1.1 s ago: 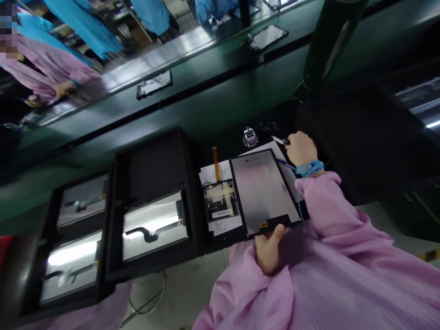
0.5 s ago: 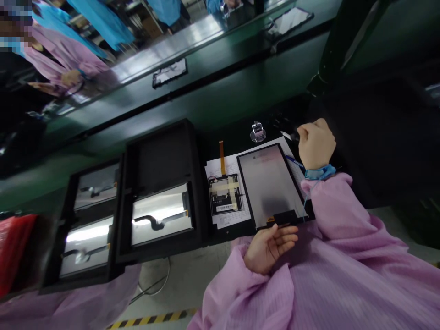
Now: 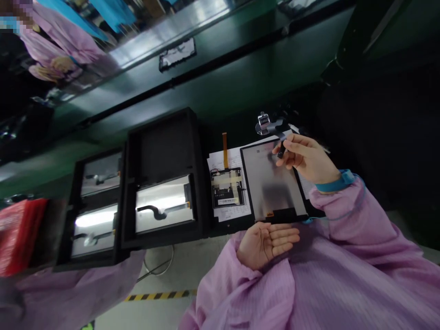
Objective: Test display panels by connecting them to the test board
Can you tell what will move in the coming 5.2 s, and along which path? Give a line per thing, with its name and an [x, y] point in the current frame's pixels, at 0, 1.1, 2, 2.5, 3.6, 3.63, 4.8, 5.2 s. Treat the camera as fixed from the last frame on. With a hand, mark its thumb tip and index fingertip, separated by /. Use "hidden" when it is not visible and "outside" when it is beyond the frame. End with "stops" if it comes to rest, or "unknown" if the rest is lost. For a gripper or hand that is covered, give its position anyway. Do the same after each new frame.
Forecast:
curved black flex cable: [282, 148] [244, 182] [281, 172] [273, 168] [266, 173] [266, 173] [257, 175] [257, 175]
left hand: [272, 224]/[292, 227] [242, 195]/[243, 192] [266, 210]/[265, 202] [267, 219]/[270, 213] [267, 220]/[270, 217] [267, 220]/[270, 217] [274, 228]/[270, 220] [273, 228]/[272, 221]
right hand: [281, 143]/[285, 149] [285, 176]/[284, 175] [267, 185]/[267, 184] [266, 192]/[272, 179] [263, 199]/[264, 183] [262, 200]/[264, 184] [278, 210]/[262, 206] [277, 210]/[262, 210]

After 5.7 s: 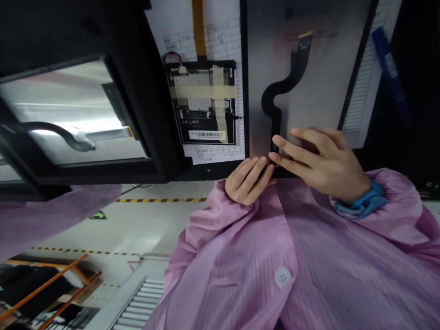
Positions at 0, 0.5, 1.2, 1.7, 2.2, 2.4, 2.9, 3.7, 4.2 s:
curved black flex cable: [272, 92] [272, 93] [274, 91] [273, 100] [266, 109] [264, 116] [262, 116] [271, 108] [271, 109]
orange ribbon cable: [199, 25] [199, 25] [199, 25] outside outside hidden [236, 17] [246, 70] [252, 69]
left hand: [272, 178]/[274, 171] [275, 179]/[278, 164] [246, 88]/[238, 65] outside/[204, 19] unknown
right hand: [287, 163]/[266, 156] [293, 175]/[281, 143] [302, 80]/[318, 51] [277, 33]/[272, 98] [261, 95]/[264, 113] [263, 102]/[268, 119] [262, 106]/[275, 119] [265, 71]/[270, 88] [262, 70]/[266, 91]

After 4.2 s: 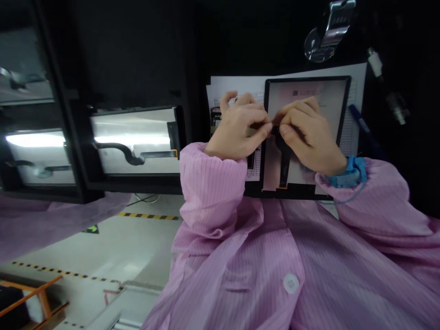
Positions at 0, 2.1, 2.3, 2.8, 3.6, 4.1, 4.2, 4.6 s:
orange ribbon cable: [271, 123] [255, 109] stops
blue marker pen: [364, 128] [430, 235] [393, 222] [339, 203] [382, 226] [383, 232] [389, 241] [412, 133]
blue pen cap: hidden [265, 210] [262, 178] [264, 178] [294, 219] hidden hidden hidden
left hand: [270, 126]/[264, 136] [278, 223]/[270, 221] [264, 185]/[268, 174] [266, 185]/[272, 172] [297, 229]/[300, 216] [314, 241]/[314, 227] [322, 245]/[322, 232] [273, 176]/[270, 168]
right hand: [279, 126]/[280, 136] [339, 218]/[316, 217] unknown

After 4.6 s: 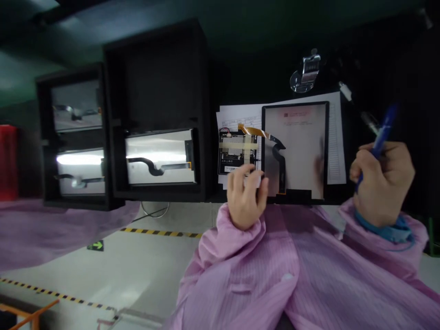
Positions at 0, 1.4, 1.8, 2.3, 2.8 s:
display panel with silver back: [295, 151] [296, 156] [296, 156] [303, 149] [260, 146]
blue marker pen: [378, 142] [355, 140] stops
left hand: [270, 181]/[268, 175] [273, 198]/[270, 176] [272, 197]/[269, 176] [270, 196]/[269, 178] [266, 159]/[259, 118]
right hand: [360, 157]/[362, 156] [359, 186]/[355, 186] [340, 186]/[335, 187] [330, 203]/[330, 185] [258, 217]/[268, 189]

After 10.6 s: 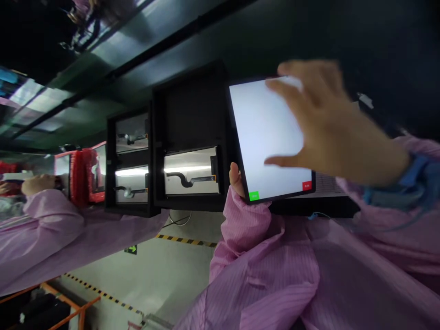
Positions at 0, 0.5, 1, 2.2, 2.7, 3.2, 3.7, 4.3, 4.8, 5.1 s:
display panel with silver back: [271, 139] [272, 142] [273, 145] [310, 162] [309, 155] [340, 153] [317, 155] [317, 153] [314, 157] [310, 159]
curved black flex cable: hidden hidden hidden [295, 159] [295, 155] [312, 165] [296, 156] [294, 156] [297, 159] [297, 161]
orange ribbon cable: hidden hidden hidden [261, 134] [261, 134] [261, 134] [261, 134] [270, 137] [278, 151] [282, 153]
right hand: [267, 158]/[268, 81] [278, 151]/[268, 137] [316, 129]/[320, 103] [365, 196]/[294, 144] [364, 193]/[294, 145] [354, 176]/[350, 139] [348, 168]/[357, 146] [347, 172]/[367, 146] [341, 170]/[351, 148] [330, 171]/[337, 154]

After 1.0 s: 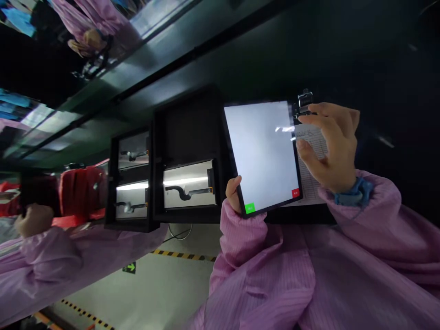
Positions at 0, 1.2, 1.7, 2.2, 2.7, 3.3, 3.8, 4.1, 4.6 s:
display panel with silver back: [263, 157] [291, 174] [289, 168] [319, 164] [306, 164] [305, 163] [303, 166] stops
curved black flex cable: hidden [276, 172] [275, 168] [294, 175] [286, 166] [283, 166] [286, 169] stops
orange ribbon cable: hidden [251, 148] [251, 148] [251, 148] [251, 148] [260, 150] [269, 162] [272, 163] [272, 160]
left hand: [235, 170]/[257, 157] [270, 197]/[264, 182] [274, 198]/[268, 182] [276, 203]/[272, 185] [271, 203]/[271, 184] [260, 147]/[262, 137] [269, 158]/[267, 168] [273, 160]/[271, 169] [275, 161]/[272, 169]
right hand: [296, 143]/[297, 121] [334, 203]/[275, 158] [334, 201]/[275, 159] [330, 185]/[323, 152] [334, 175]/[339, 154] [332, 179]/[346, 155] [328, 177]/[335, 156] [318, 179]/[323, 162] [280, 166]/[280, 168]

